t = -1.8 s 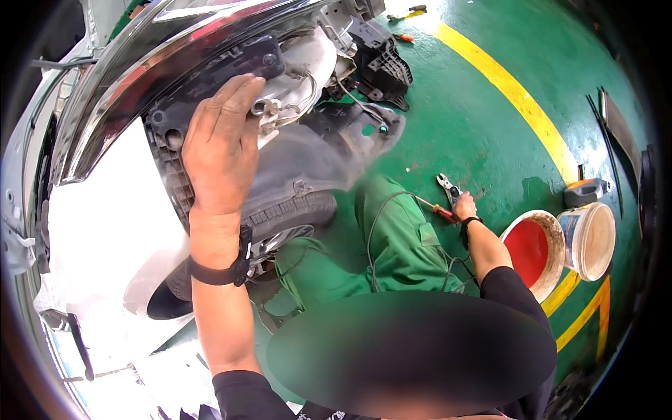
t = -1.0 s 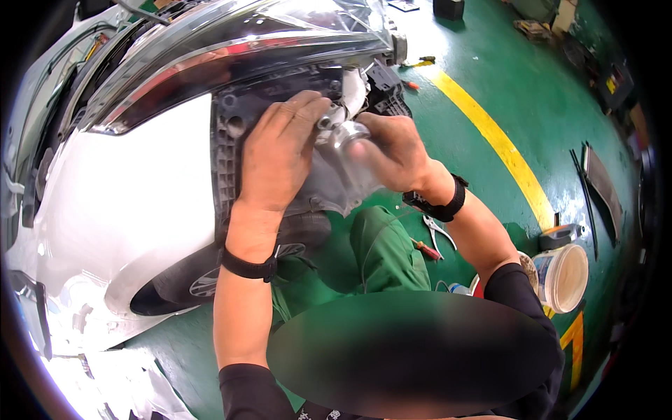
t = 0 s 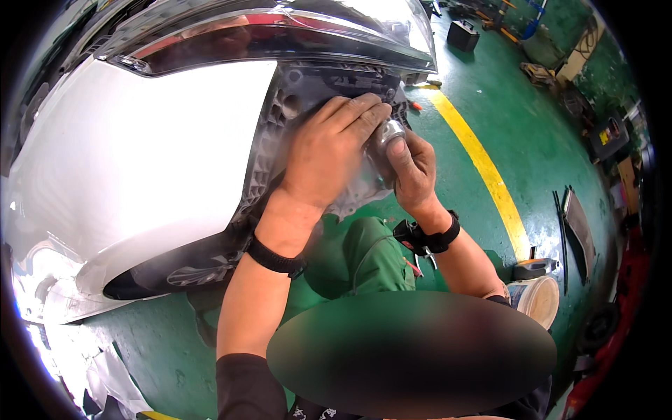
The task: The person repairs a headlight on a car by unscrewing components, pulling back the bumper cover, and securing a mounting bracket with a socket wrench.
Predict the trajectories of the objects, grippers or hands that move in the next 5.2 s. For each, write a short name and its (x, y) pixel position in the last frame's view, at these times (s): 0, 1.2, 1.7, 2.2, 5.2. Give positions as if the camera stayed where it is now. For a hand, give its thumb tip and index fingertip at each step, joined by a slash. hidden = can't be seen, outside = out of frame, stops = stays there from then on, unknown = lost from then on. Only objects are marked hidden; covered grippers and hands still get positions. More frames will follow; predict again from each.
chrome ratchet socket wrench with dark handle: (391, 134) (386, 128) (397, 114) (393, 145) (398, 106)
left hand: (360, 130)/(385, 108) (289, 245)/(280, 223) (229, 248)/(221, 241) (175, 210)/(166, 199) (177, 209)/(167, 199)
right hand: (397, 142)/(376, 150) (370, 118)/(387, 117) (380, 111)/(384, 122) (378, 103)/(380, 119) (382, 104)/(391, 115)

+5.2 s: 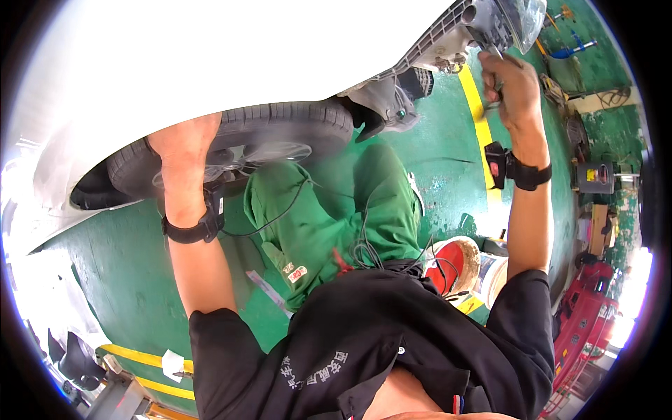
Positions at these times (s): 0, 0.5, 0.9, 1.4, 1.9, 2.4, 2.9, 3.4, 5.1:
chrome ratchet socket wrench with dark handle: (498, 65) (496, 62) (491, 88) (495, 63) (482, 88) (486, 73) (483, 61) (469, 58) (458, 163)
left hand: (204, 81)/(192, 67) (207, 81)/(191, 65) (205, 82)/(188, 67) (206, 83)/(187, 65) (193, 87)/(180, 70) (195, 92)/(179, 75) (188, 99)/(174, 86) (192, 87)/(178, 67) unknown
right hand: (485, 56)/(486, 68) (485, 57)/(485, 69) (487, 57)/(482, 65) (479, 62)/(479, 70) (482, 58)/(473, 63) (469, 66)/(480, 73) (468, 64)/(463, 66) (461, 59)/(455, 70) (447, 167)/(454, 171)

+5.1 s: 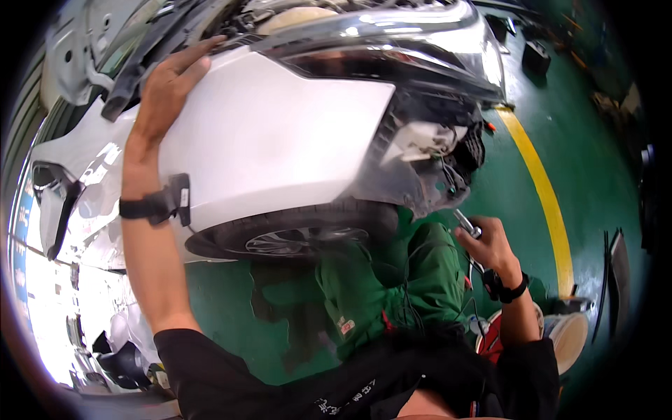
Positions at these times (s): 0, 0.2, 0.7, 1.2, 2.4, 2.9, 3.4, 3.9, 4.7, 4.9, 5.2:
chrome ratchet socket wrench with dark handle: (472, 230) (479, 236) (485, 232) (460, 153) outside (276, 48) (301, 65) (300, 65) (302, 62) (328, 58) (301, 48)
left hand: (212, 61)/(224, 43) (219, 62)/(228, 39) (241, 88)/(231, 48) (252, 96)/(239, 58) (262, 94)/(259, 77) (264, 100)/(258, 76) (277, 87)/(268, 73) (287, 86)/(291, 78) (299, 87)/(297, 79) (295, 79)/(295, 72) (298, 82)/(298, 75)
right hand: (460, 236)/(472, 238) (463, 237)/(474, 238) (468, 236)/(479, 230) (440, 159)/(443, 143) outside (254, 55)/(287, 56) (265, 61)/(273, 70) (279, 49)/(278, 60) (291, 50)/(288, 57) (293, 51)/(313, 63) (283, 60)/(299, 47)

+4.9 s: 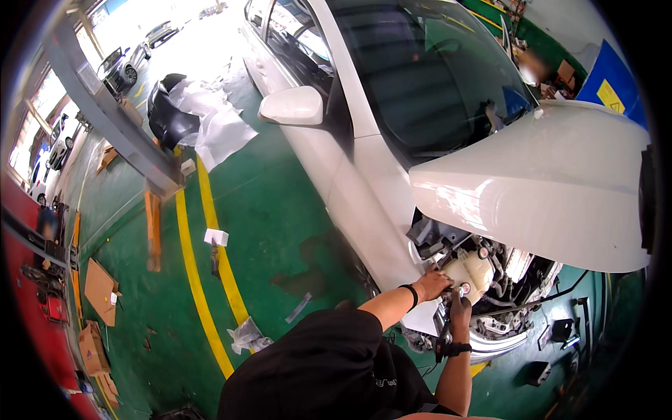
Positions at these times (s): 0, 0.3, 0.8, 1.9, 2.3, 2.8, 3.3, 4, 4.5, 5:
chrome ratchet socket wrench with dark handle: (452, 310) (458, 293) (460, 294) (450, 296) (451, 298) (447, 306) (448, 296) (447, 297) (445, 309) (446, 293)
right hand: (456, 290)/(452, 298) (450, 288)/(461, 288) (449, 293)/(456, 294) (448, 299)/(455, 291) (447, 296)/(457, 292) (450, 296)/(460, 292) (448, 297)/(459, 293) (448, 298)/(458, 291) (449, 298)/(457, 296) (448, 296)/(456, 290)

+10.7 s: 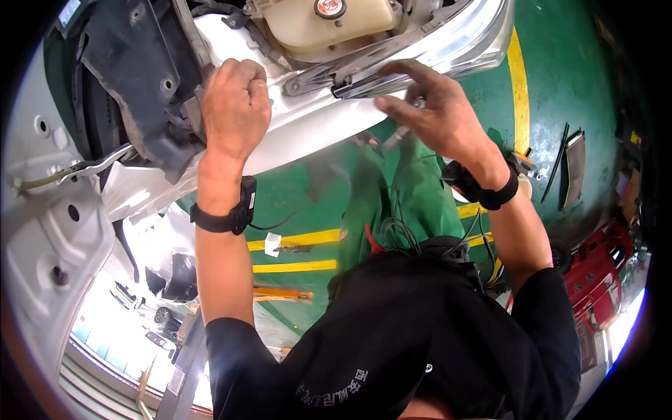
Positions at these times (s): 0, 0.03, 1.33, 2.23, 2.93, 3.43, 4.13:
chrome ratchet socket wrench with dark handle: (404, 128) (394, 129) (415, 97) (364, 94) (405, 23) hidden hidden
left hand: (252, 81)/(256, 80) (256, 81)/(258, 81) (302, 87)/(273, 88) (298, 83)/(280, 94) (287, 89)/(279, 86) (292, 106)/(280, 94) (265, 114)/(256, 101)
right hand: (385, 101)/(386, 75) (373, 104)/(373, 70) (322, 97)/(324, 63) (328, 85)/(336, 70) (328, 80)/(344, 66) (330, 82)/(342, 73) (305, 103)/(295, 86)

